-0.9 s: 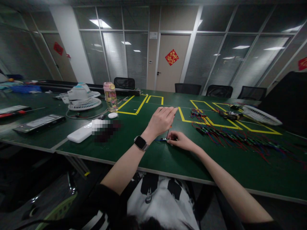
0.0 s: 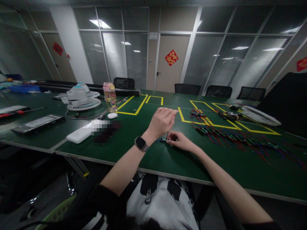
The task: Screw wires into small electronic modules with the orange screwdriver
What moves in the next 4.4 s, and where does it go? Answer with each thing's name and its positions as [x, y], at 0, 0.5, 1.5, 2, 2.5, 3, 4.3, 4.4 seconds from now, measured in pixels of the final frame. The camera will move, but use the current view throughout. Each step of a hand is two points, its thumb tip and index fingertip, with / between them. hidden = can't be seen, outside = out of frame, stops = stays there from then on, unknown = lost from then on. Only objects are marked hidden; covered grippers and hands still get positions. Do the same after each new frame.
orange and black screwdriver: [168, 129] [168, 130] [168, 131] [171, 124] [170, 123] [170, 123] stops
right hand: [167, 141]/[167, 141] [157, 148]/[147, 142] [170, 133]/[170, 127] [165, 142]/[167, 140] stops

